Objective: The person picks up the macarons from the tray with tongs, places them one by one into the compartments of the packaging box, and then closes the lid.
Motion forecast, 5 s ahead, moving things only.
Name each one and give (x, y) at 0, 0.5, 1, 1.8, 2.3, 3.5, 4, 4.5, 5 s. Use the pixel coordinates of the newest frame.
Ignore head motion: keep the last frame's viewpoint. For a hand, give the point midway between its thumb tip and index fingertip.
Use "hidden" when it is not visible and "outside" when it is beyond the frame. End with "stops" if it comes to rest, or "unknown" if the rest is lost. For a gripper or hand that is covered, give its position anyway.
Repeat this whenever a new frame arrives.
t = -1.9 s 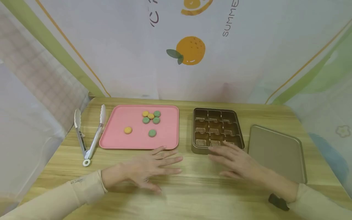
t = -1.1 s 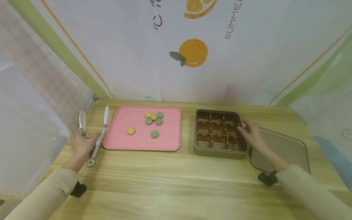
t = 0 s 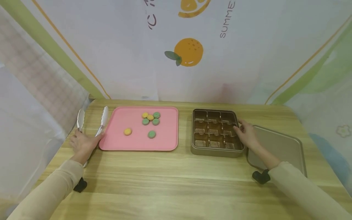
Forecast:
metal tongs with white tips: (91, 134) (87, 134) (91, 133) (97, 143) (97, 143) (98, 143) (106, 138) (131, 134) (152, 136)
yellow macaron: (128, 131) (128, 131) (128, 131) (128, 131) (128, 131) (128, 131) (135, 127) (161, 125) (181, 129)
left hand: (87, 133) (86, 131) (90, 134) (97, 144) (97, 143) (98, 143) (105, 138) (130, 135) (149, 136)

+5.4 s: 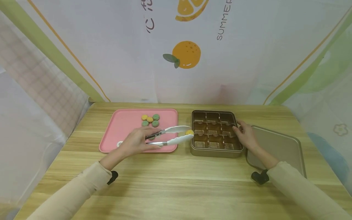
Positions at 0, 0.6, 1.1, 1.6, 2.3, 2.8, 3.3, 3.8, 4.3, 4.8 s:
metal tongs with white tips: (161, 138) (171, 140) (174, 139) (176, 137) (176, 137) (147, 132) (115, 127) (113, 124) (115, 124) (117, 123)
yellow macaron: (190, 133) (200, 138) (202, 139) (203, 139) (202, 142) stops
left hand: (158, 140) (170, 141) (172, 140) (175, 139) (175, 139) (146, 133) (115, 127) (114, 123) (116, 124) (118, 123)

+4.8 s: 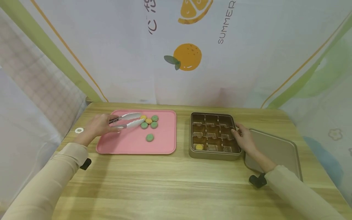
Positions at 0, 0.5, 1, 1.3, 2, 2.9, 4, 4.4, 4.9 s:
metal tongs with white tips: (115, 123) (116, 124) (116, 124) (116, 124) (114, 125) (135, 125) (174, 138) (183, 140) (187, 141)
yellow macaron: (144, 117) (144, 117) (143, 117) (143, 117) (141, 115) (165, 115) (206, 136) (214, 140) (216, 143)
left hand: (117, 123) (117, 124) (117, 124) (117, 124) (115, 125) (135, 125) (172, 140) (181, 141) (186, 142)

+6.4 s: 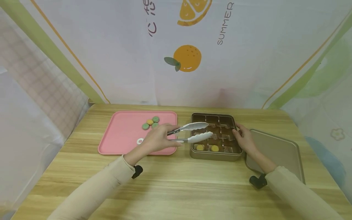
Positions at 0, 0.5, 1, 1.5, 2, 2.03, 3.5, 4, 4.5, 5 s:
metal tongs with white tips: (179, 136) (149, 132) (126, 131) (122, 129) (124, 126) stops
left hand: (178, 137) (148, 132) (126, 132) (123, 130) (125, 130) (125, 130) (127, 127) (128, 128) (128, 130) (128, 127)

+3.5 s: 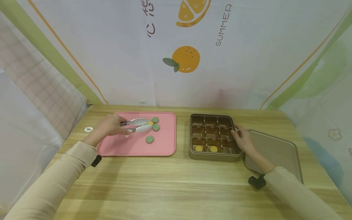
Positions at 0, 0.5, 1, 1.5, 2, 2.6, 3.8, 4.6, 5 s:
metal tongs with white tips: (125, 126) (126, 126) (125, 128) (125, 126) (136, 127) (161, 131) (196, 141) (204, 142) (206, 142)
yellow macaron: (150, 123) (150, 123) (150, 123) (151, 119) (163, 119) (190, 125) (225, 142) (232, 144) (233, 145)
left hand: (126, 128) (127, 129) (126, 131) (126, 128) (136, 127) (161, 132) (195, 143) (204, 143) (206, 143)

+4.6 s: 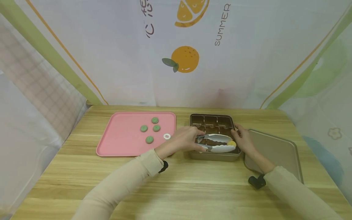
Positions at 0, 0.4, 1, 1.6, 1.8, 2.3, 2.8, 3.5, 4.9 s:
metal tongs with white tips: (204, 142) (206, 142) (206, 142) (202, 143) (198, 145) (181, 150) (148, 151) (126, 152) (123, 152)
left hand: (204, 143) (206, 143) (206, 143) (201, 144) (197, 146) (178, 150) (146, 151) (125, 151) (122, 151)

